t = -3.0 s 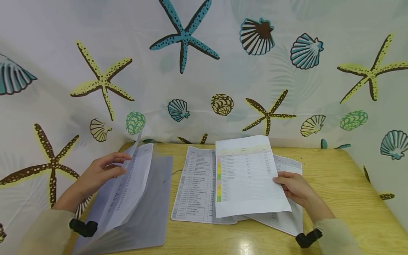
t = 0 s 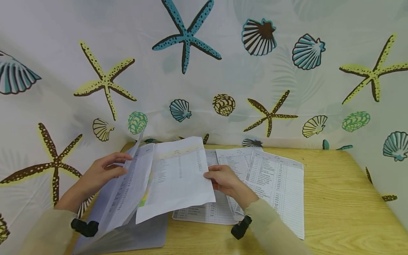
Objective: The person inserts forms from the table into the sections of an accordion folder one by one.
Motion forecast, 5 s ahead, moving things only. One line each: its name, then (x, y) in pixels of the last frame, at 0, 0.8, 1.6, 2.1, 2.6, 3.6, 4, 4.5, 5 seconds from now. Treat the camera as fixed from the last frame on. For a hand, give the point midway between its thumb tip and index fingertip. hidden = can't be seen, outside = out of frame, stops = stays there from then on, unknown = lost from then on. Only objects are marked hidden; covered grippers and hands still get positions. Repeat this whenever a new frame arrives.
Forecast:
white form with yellow, green and pink highlights: (177, 176) (167, 184) (163, 185) (159, 185) (157, 185) (153, 186) (152, 187) (150, 188) (149, 189)
right hand: (193, 167) (182, 177) (180, 174) (174, 177) (171, 177) (160, 179) (157, 179) (154, 181) (150, 182)

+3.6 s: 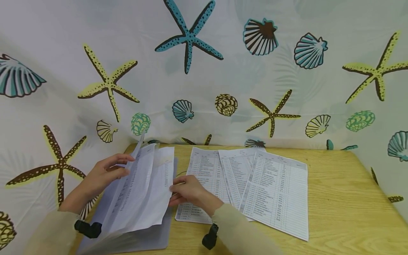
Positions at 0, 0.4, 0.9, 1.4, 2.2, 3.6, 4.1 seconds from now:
right hand: (163, 179) (160, 180) (157, 181) (154, 183) (151, 183) (200, 168) (227, 164)

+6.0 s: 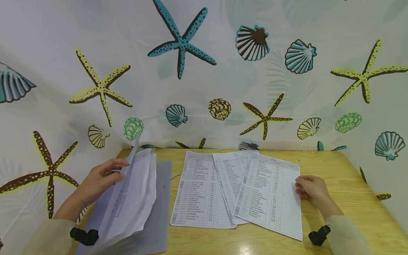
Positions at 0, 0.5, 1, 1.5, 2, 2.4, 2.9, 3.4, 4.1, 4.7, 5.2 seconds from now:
white form with printed table: (269, 193) (269, 193) (269, 193) (269, 193) (271, 192) (268, 192) (264, 187) (252, 187) (229, 187) (211, 189) (200, 192)
right hand: (278, 173) (281, 178) (277, 179) (276, 181) (278, 173) (276, 172) (270, 169) (258, 168) (236, 166) (220, 164) (210, 165)

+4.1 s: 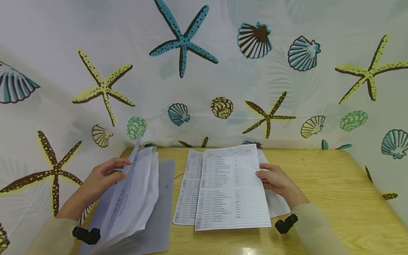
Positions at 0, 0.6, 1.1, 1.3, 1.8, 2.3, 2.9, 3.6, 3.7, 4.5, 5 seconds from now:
white form with printed table: (231, 186) (214, 188) (203, 190) (200, 191) (195, 194) (196, 186) (190, 181) (179, 187) (178, 187) (172, 192) (167, 193)
right hand: (239, 165) (223, 163) (213, 164) (210, 164) (205, 163) (205, 157) (203, 158) (194, 162) (193, 163) (185, 166) (180, 166)

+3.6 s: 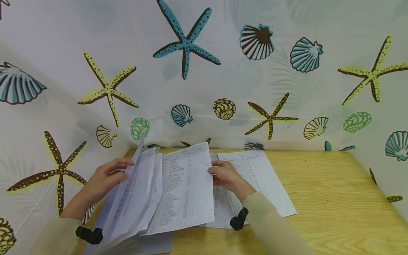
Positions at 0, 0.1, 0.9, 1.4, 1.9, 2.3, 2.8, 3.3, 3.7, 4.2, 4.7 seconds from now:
white form with printed table: (182, 188) (180, 188) (174, 193) (170, 194) (170, 195) (169, 195) (169, 196) (169, 197) stops
right hand: (196, 163) (195, 164) (187, 167) (183, 167) (182, 170) (181, 171) (180, 173) (179, 174) (177, 175) (174, 176) (171, 177)

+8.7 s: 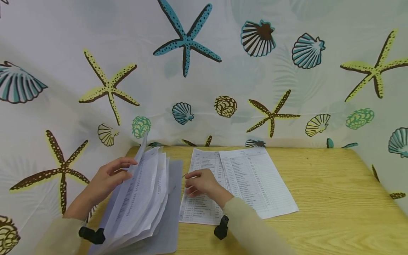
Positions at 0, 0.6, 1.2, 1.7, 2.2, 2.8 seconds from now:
right hand: (178, 174) (204, 167) (231, 166) (249, 167) (261, 169) (260, 176)

